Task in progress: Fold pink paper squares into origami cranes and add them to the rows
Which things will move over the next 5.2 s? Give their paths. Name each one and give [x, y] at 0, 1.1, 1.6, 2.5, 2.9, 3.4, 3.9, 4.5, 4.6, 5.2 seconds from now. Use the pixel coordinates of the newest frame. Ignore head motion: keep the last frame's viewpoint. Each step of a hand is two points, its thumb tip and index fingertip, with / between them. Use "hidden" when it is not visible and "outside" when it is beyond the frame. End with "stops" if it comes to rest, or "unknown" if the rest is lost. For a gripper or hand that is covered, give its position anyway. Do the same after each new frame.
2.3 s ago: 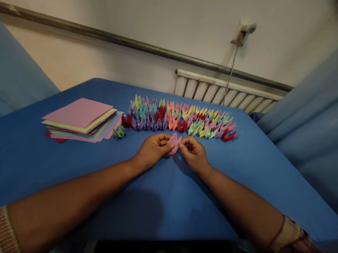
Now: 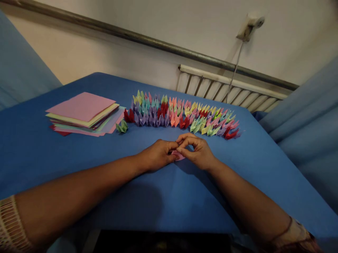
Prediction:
pink origami crane: [178, 155] [175, 137] [175, 137] [173, 139] [174, 139] [177, 145] stops
left hand: [181, 159]/[180, 161] [180, 136]/[179, 139] [180, 136]/[178, 138] [179, 138]/[175, 139] [181, 137]/[178, 141] [184, 143]/[180, 149] stops
right hand: [177, 150]/[180, 152] [177, 141]/[178, 149] [178, 144]/[179, 151] [177, 145]/[179, 152] [182, 140]/[183, 144] [181, 142]/[180, 142] [181, 143]/[179, 142] [181, 142]/[178, 143] [181, 142]/[178, 143] [182, 146]/[178, 141]

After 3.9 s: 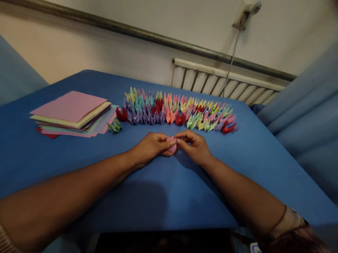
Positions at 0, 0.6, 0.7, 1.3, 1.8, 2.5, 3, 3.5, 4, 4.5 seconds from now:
left hand: [179, 143]/[175, 148] [179, 142]/[175, 149] [179, 141]/[175, 149] [179, 143]/[176, 148] [179, 143]/[176, 145] [179, 143]/[174, 145] [179, 142]/[175, 143] [179, 142]/[175, 142] stops

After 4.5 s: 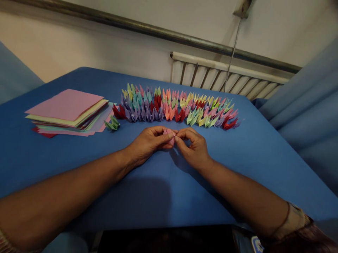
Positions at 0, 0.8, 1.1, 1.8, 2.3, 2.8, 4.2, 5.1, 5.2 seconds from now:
pink origami crane: [170, 137] [170, 138] [168, 136] [168, 136] [173, 131] [174, 131] [173, 137] [171, 142] [170, 143]
left hand: [176, 135]/[175, 137] [174, 131]/[175, 135] [175, 135]/[171, 137] [175, 136]/[174, 135] [173, 132]/[172, 133] [173, 131]/[174, 135] [175, 142]/[170, 140] [171, 142]/[170, 143] [170, 142]/[169, 145]
right hand: [176, 139]/[175, 142] [173, 139]/[174, 143] [173, 141]/[173, 143] [172, 140]/[172, 142] [176, 133]/[178, 135] [178, 131]/[179, 133] [177, 136]/[175, 137] [172, 142]/[172, 141] [173, 142]/[172, 143]

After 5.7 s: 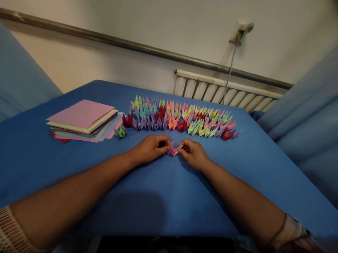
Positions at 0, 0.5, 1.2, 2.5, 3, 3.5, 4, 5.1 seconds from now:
pink origami crane: [174, 150] [174, 150] [173, 151] [174, 149] [171, 152] [171, 153] [170, 152] [131, 136]
left hand: [170, 148]/[169, 151] [169, 149]/[169, 151] [163, 153]/[161, 155] [172, 143]/[173, 143] [173, 147]/[177, 144] [174, 146]/[172, 147] [174, 142]/[173, 145] [179, 197]/[176, 198]
right hand: [178, 150]/[179, 150] [179, 151]/[178, 155] [180, 150]/[178, 153] [178, 151]/[178, 151] [176, 152]/[174, 153] [176, 153]/[174, 154] [176, 152]/[173, 154] [140, 136]/[137, 138]

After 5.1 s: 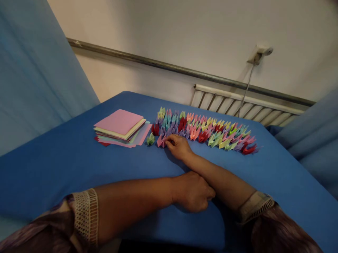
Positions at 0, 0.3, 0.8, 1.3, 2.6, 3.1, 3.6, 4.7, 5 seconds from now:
pink paper square: [119, 121] [119, 121] [119, 121] [119, 121] hidden [100, 102] [210, 162] [205, 153] [204, 160]
right hand: [166, 142]/[164, 144] [165, 141]/[163, 143] [164, 142]/[163, 143] [188, 151]/[187, 155] [202, 159]/[202, 159] [203, 162]/[202, 161] [237, 137]/[213, 147] [219, 152]/[213, 149] [214, 160]/[211, 154]

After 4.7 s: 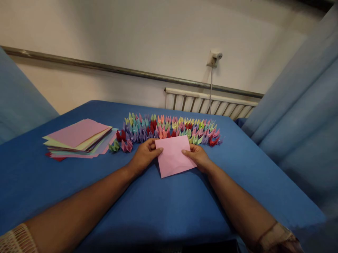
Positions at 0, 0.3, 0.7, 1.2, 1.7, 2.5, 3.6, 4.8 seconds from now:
pink paper square: [174, 155] [175, 162] [178, 164] [175, 164] [175, 158] [171, 153] [173, 154] [170, 151]
left hand: [165, 149]/[163, 142] [157, 155]/[167, 142] [166, 166]/[177, 162] [166, 168]/[172, 166] [167, 163]/[169, 160] [165, 157]/[161, 156] [166, 160]/[168, 158] [166, 153]/[165, 154]
right hand: [181, 152]/[180, 149] [180, 160]/[180, 155] [180, 160]/[180, 155] [180, 183]/[177, 162] [185, 165]/[186, 165] [179, 157]/[179, 152] [174, 157]/[181, 153] [176, 149]/[180, 157]

